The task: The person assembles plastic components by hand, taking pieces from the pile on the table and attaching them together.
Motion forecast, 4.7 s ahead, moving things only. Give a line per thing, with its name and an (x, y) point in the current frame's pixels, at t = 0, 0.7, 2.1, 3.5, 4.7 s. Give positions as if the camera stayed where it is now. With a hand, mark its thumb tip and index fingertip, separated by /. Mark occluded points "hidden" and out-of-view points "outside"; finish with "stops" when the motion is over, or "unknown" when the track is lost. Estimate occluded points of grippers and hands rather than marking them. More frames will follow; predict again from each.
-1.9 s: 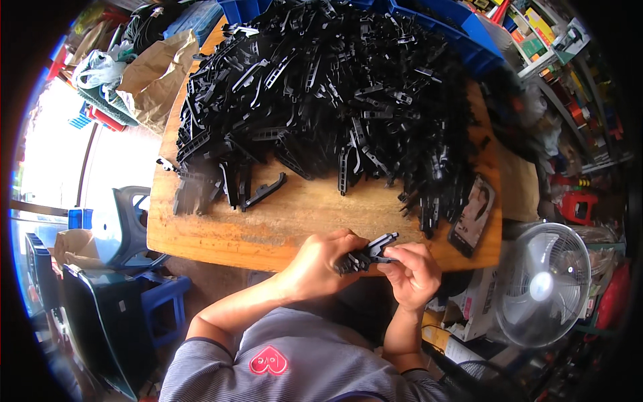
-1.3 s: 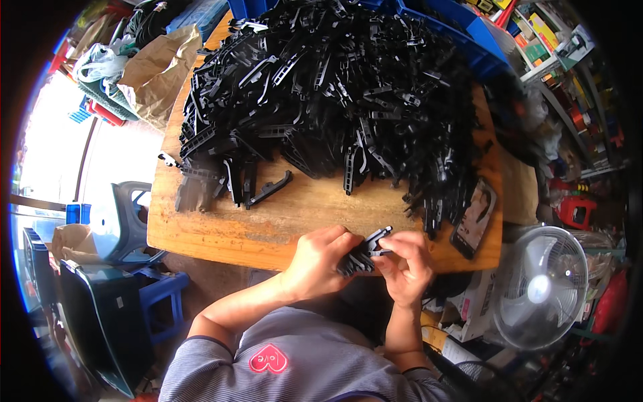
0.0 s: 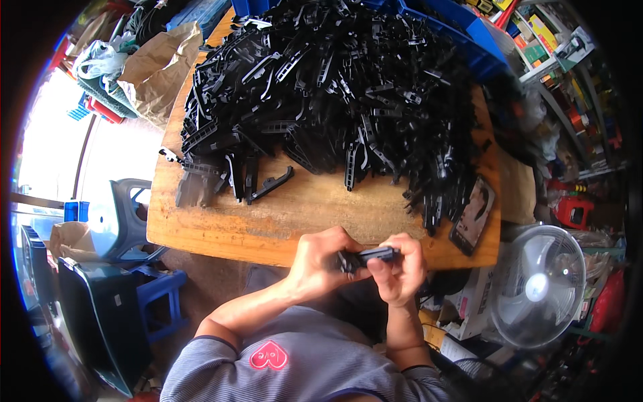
bunch of black plastic clips: (358, 259) (360, 246) hidden hidden hidden
left hand: (367, 274)/(360, 252) (368, 261)/(371, 227) (319, 161)/(321, 131) (316, 157)/(329, 151) (350, 223)/(357, 205)
right hand: (371, 259)/(385, 245) (373, 246)/(382, 229) (359, 219)/(362, 217) (385, 184)/(393, 172) (374, 222)/(381, 210)

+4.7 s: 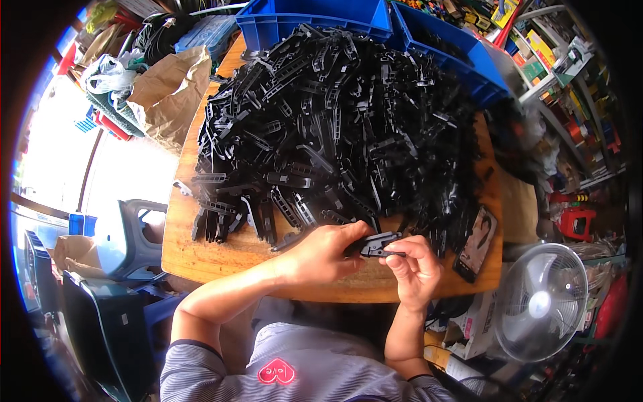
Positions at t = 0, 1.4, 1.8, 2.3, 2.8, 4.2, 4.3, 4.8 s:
bunch of black plastic clips: (370, 242) (381, 272) (382, 271) (382, 268) (377, 270) (371, 268) (372, 267) (345, 249)
small black plastic lever: (385, 253) (393, 276) (391, 277) hidden hidden hidden hidden hidden
left hand: (361, 261)/(367, 244) (377, 289)/(376, 268) (378, 288)/(374, 267) (380, 284)/(370, 267) (382, 284)/(373, 266) (361, 280)/(363, 258) (360, 280)/(363, 258) (344, 254)/(349, 240)
right hand: (384, 261)/(390, 249) (382, 293)/(393, 268) (381, 285)/(391, 264) (384, 278)/(390, 262) (377, 280)/(390, 263) (377, 271)/(379, 255) (375, 273)/(377, 256) (380, 259)/(393, 244)

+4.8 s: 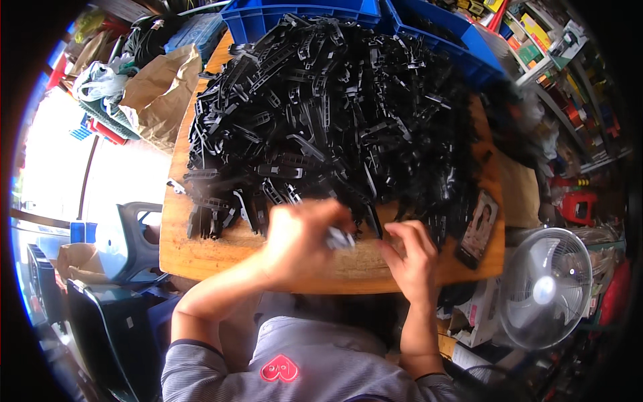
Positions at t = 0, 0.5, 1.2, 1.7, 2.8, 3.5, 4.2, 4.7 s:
bunch of black plastic clips: (340, 238) (345, 252) (359, 235) (357, 219) (370, 246) (369, 261) (374, 265) (379, 256)
long black plastic clip arm: (375, 220) (396, 242) hidden hidden hidden hidden hidden hidden
small black plastic lever: hidden hidden (402, 209) (385, 248) (384, 253) (387, 265) hidden hidden
left hand: (339, 243)/(343, 229) (355, 264)/(367, 227) (361, 248)/(359, 238) (363, 238)/(364, 226) (371, 264)/(368, 241) (370, 278)/(369, 256) (379, 284)/(372, 266) (375, 273)/(376, 249)
right hand: (377, 247)/(390, 231) (396, 263)/(398, 257) (407, 208)/(420, 197) (387, 250)/(395, 239) (377, 260)/(390, 244) (373, 275)/(392, 252) (379, 278)/(395, 258) (384, 264)/(399, 227)

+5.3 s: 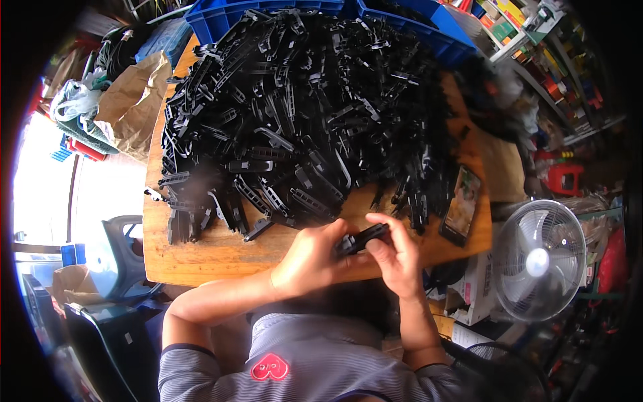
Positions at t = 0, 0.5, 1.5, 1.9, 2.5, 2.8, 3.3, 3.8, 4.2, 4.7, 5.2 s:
bunch of black plastic clips: (360, 239) (360, 249) (353, 241) (348, 273) (322, 245) (309, 233) (347, 214) (362, 236) (360, 244) (362, 254) (364, 247)
small black plastic lever: hidden hidden hidden hidden hidden hidden (393, 240) (380, 242) (382, 242) (382, 250) hidden
left hand: (359, 261)/(350, 233) (366, 270)/(352, 271) (356, 262)/(342, 244) (359, 298)/(369, 271) (338, 259)/(348, 239) (339, 246)/(336, 234) (355, 231)/(353, 221) (360, 260)/(358, 233) (349, 264)/(352, 238) (350, 274)/(354, 249) (361, 265)/(365, 241)
right hand: (369, 243)/(371, 217) (378, 247)/(372, 233) (358, 244)/(356, 234) (349, 278)/(361, 256) (347, 256)/(352, 248) (375, 225)/(385, 217) (387, 247)/(396, 223) (372, 247)/(383, 231) (371, 250)/(384, 232) (366, 264)/(379, 236) (366, 265)/(386, 239)

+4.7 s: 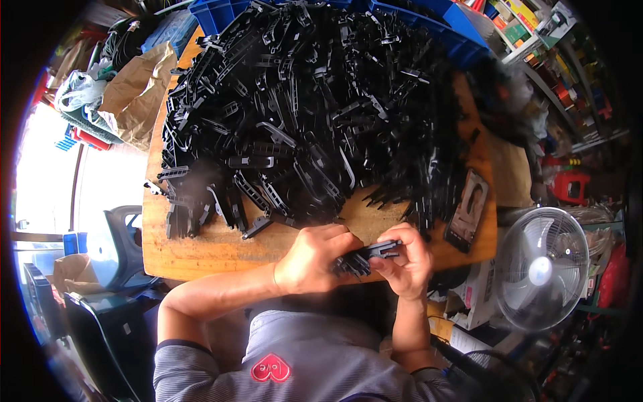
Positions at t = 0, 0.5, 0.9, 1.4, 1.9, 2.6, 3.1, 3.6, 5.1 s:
bunch of black plastic clips: (364, 257) (367, 250) (382, 121) hidden hidden hidden hidden hidden hidden
small black plastic lever: hidden hidden hidden (382, 214) (372, 226) (357, 245) (387, 258) (381, 252) hidden
left hand: (350, 276)/(356, 251) (363, 268)/(368, 243) (390, 145)/(391, 144) (343, 211)/(358, 194) (282, 231)/(296, 204) (267, 216)/(294, 174) (356, 255)/(357, 239) (369, 268)/(366, 231) (261, 252)/(262, 220)
right hand: (367, 267)/(383, 239) (367, 269)/(389, 242) (394, 223)/(395, 205) (376, 220)/(382, 207) (336, 237)/(337, 226) (363, 253)/(360, 238) (388, 264)/(392, 244) (375, 260)/(382, 243) (365, 231)/(368, 229)

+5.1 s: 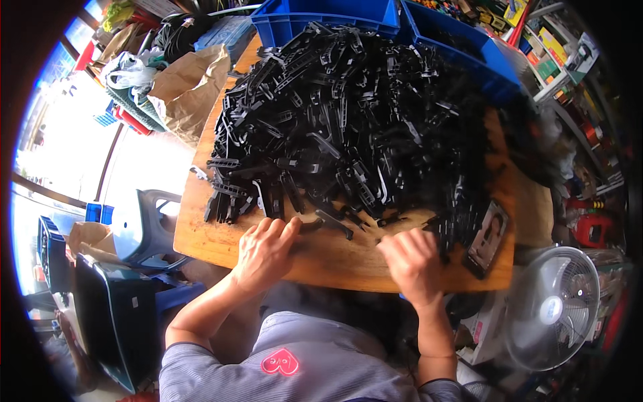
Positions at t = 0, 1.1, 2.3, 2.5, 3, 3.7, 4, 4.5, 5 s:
bunch of black plastic clips: hidden (327, 255) (390, 228) (390, 231) (386, 237) (340, 273) (304, 246) (299, 249) (344, 231)
small black plastic lever: hidden (373, 231) (415, 240) (407, 234) (405, 243) hidden hidden hidden hidden
long black plastic clip arm: hidden hidden hidden hidden hidden (330, 220) (330, 220) (305, 222) (366, 224)
left hand: (292, 251)/(299, 220) (332, 254)/(329, 232) (386, 246)/(401, 233) (382, 250)/(392, 222) (377, 252)/(385, 228) (334, 279)/(361, 256) (314, 246)/(317, 233) (304, 248)/(303, 215) (345, 243)/(340, 228)
right hand: (392, 245)/(395, 243) (381, 249)/(382, 239) (413, 247)/(415, 231) (397, 240)/(405, 226) (392, 248)/(408, 220) (369, 281)/(381, 264) (400, 240)/(402, 223) (423, 219)/(426, 203) (421, 232)/(431, 216)

